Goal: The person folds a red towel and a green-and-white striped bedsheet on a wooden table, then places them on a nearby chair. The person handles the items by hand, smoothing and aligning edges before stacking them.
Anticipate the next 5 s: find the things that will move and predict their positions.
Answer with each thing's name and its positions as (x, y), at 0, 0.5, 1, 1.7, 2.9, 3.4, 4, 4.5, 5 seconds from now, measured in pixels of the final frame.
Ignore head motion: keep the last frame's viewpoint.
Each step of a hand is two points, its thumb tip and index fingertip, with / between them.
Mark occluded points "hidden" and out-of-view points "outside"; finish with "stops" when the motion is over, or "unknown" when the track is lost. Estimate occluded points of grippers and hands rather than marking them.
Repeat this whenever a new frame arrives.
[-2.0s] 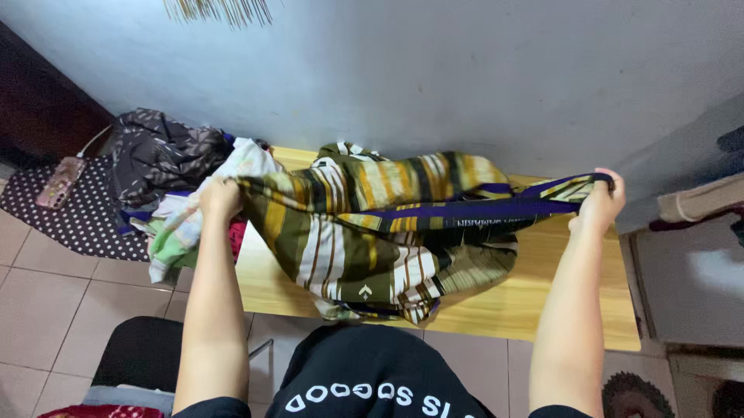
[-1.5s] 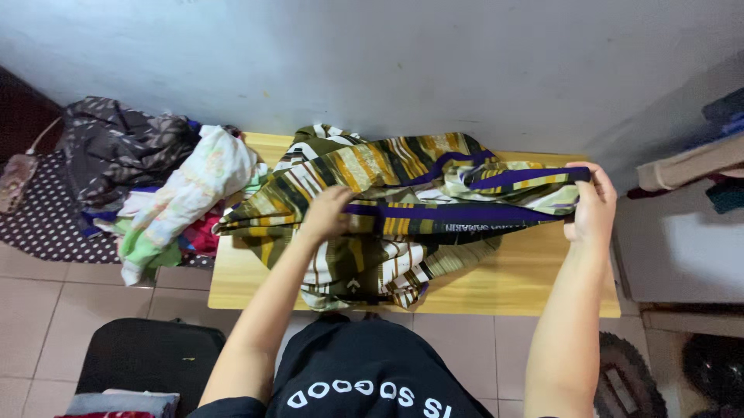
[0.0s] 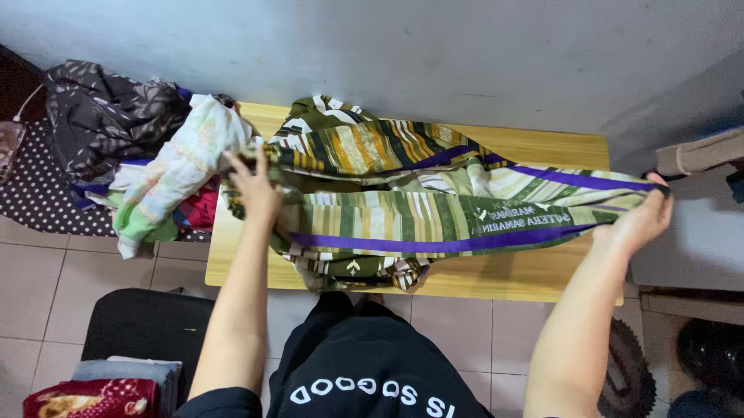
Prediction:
green-and-white striped bedsheet: (395, 200) (384, 199) (368, 212) (361, 227) (352, 227) stops
left hand: (280, 189)/(259, 145) (190, 163)/(190, 157) (78, 185)/(74, 171) (140, 179)/(150, 177) (317, 182)/(326, 191) (324, 221)/(328, 177) (68, 137)/(70, 119) outside outside
right hand: (656, 191)/(651, 178) (669, 200)/(671, 188) (703, 211)/(709, 201) (660, 195)/(669, 185) (358, 209)/(348, 205) (372, 186)/(364, 186) (589, 141)/(580, 122) (726, 206)/(741, 194) (704, 193)/(707, 186)

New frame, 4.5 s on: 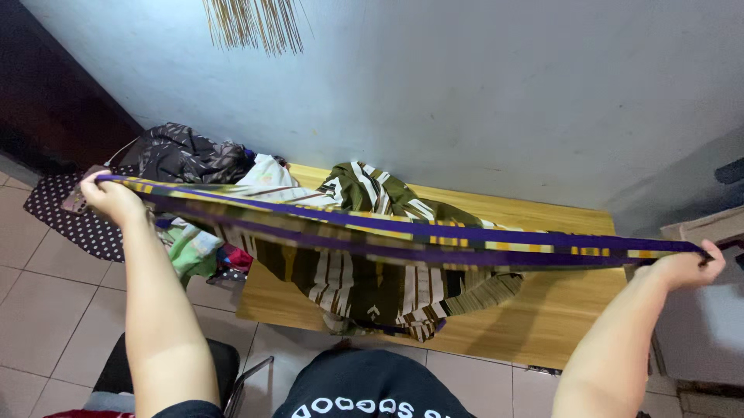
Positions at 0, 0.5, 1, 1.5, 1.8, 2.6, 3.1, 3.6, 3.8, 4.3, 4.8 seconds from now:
green-and-white striped bedsheet: (384, 250) (382, 247) (389, 250) (396, 255) (396, 252) (397, 255) (387, 247) (373, 228) (375, 230) (381, 232) (383, 226)
left hand: (99, 175)/(102, 168) (111, 170)/(111, 167) (213, 133)/(197, 117) (379, 149)/(382, 149) (407, 165)/(403, 162) (407, 167)/(407, 159) (397, 138)/(395, 131) (343, 92)/(343, 90) (340, 98)/(341, 98) (343, 116)/(343, 115) (348, 143)/(348, 142)
right hand: (706, 249)/(715, 238) (685, 238)/(686, 233) (623, 183)/(649, 174) (446, 151)/(443, 143) (418, 158)/(413, 148) (414, 174)/(420, 159) (391, 232)/(394, 209) (382, 280)/(386, 262) (389, 289)/(390, 274) (409, 280)/(410, 276) (430, 269)/(432, 268)

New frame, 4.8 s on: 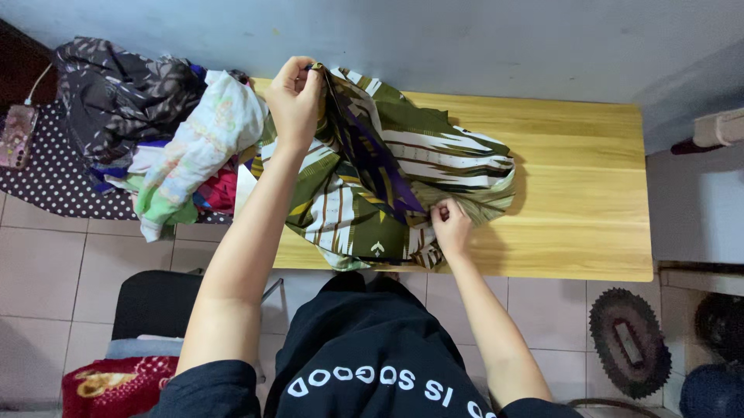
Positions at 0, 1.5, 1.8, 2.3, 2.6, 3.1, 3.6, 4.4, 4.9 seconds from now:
green-and-white striped bedsheet: (378, 172) (379, 171) (376, 169) (367, 177) (371, 191) (380, 256) (361, 309) outside outside
left hand: (315, 69)/(316, 68) (289, 43)/(291, 45) outside/(257, 1) (212, 1)/(223, 1) (197, 24)/(197, 25) (155, 182)/(164, 188) (116, 366)/(125, 362) outside outside
right hand: (436, 208)/(438, 207) (468, 194)/(465, 193) (440, 201)/(457, 202) (494, 185)/(492, 174) (559, 165)/(553, 151) (579, 223)/(564, 188) (555, 225)/(527, 206) (302, 301)/(272, 299) (197, 317)/(167, 323)

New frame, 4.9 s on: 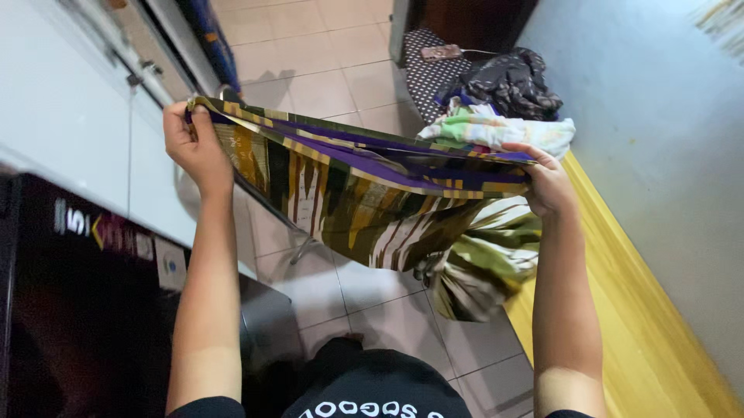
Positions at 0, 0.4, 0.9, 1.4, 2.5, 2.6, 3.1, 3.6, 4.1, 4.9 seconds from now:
green-and-white striped bedsheet: (389, 203) (354, 191) (336, 217) (346, 216) (359, 187) (359, 193) (354, 205) (350, 264) (356, 258) (363, 205)
left hand: (198, 105)/(201, 113) (162, 130)/(165, 135) (170, 129)/(172, 131) (188, 134)/(194, 134) (186, 90)/(192, 94) (181, 84)/(187, 90) (166, 97)/(171, 98) (279, 110)/(286, 111) (366, 158)/(368, 159) (194, 101)/(193, 96)
right hand: (515, 160)/(504, 146) (505, 140)/(488, 131) (510, 125)/(494, 112) (522, 123)/(505, 114) (546, 104)/(535, 90) (539, 115)/(537, 89) (549, 119)/(551, 109) (425, 181)/(423, 176) (380, 169)/(379, 163) (511, 116)/(504, 118)

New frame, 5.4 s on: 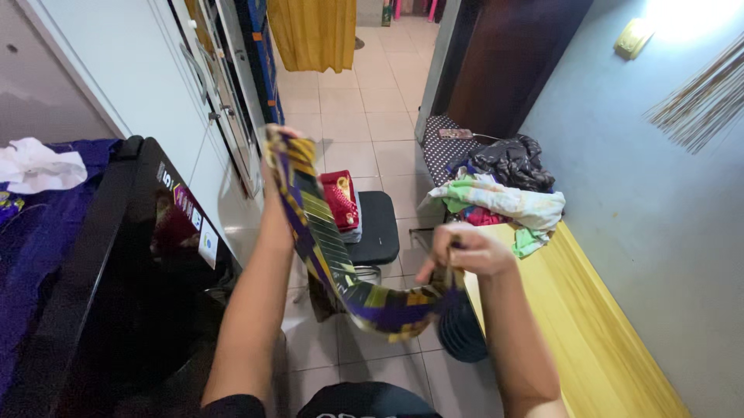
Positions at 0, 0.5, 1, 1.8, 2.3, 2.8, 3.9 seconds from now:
green-and-white striped bedsheet: (355, 279) (368, 274) (373, 277) (404, 241) (420, 233) (431, 242) (399, 251)
left hand: (273, 132)/(291, 138) (393, 187)/(396, 187) (395, 193)/(398, 195) (384, 244)/(376, 201) (369, 173)/(368, 173) (396, 220)/(392, 200) (420, 166)/(425, 169)
right hand: (451, 254)/(453, 257) (399, 202)/(402, 194) (399, 206)/(393, 184) (445, 165)/(440, 166) (492, 180)/(487, 171) (505, 178)/(502, 171) (412, 241)/(430, 218)

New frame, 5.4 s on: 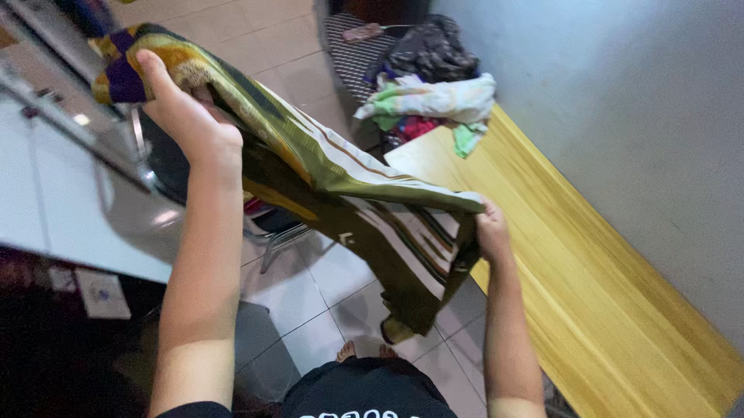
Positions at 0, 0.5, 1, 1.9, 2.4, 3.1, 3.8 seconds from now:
green-and-white striped bedsheet: (343, 192) (521, 204) (732, 278) (627, 304) (567, 287) (507, 253) (515, 238)
left hand: (144, 64)/(164, 61) (357, 35)/(377, 27) (549, 45)/(563, 43) (499, 143)/(511, 140) (440, 165)/(450, 167) (385, 160)/(387, 153) (411, 157)/(405, 155)
right hand: (473, 207)/(461, 199) (722, 283)/(703, 268) outside outside (612, 385)/(610, 369) (521, 346)/(535, 325) (460, 212)/(483, 206)

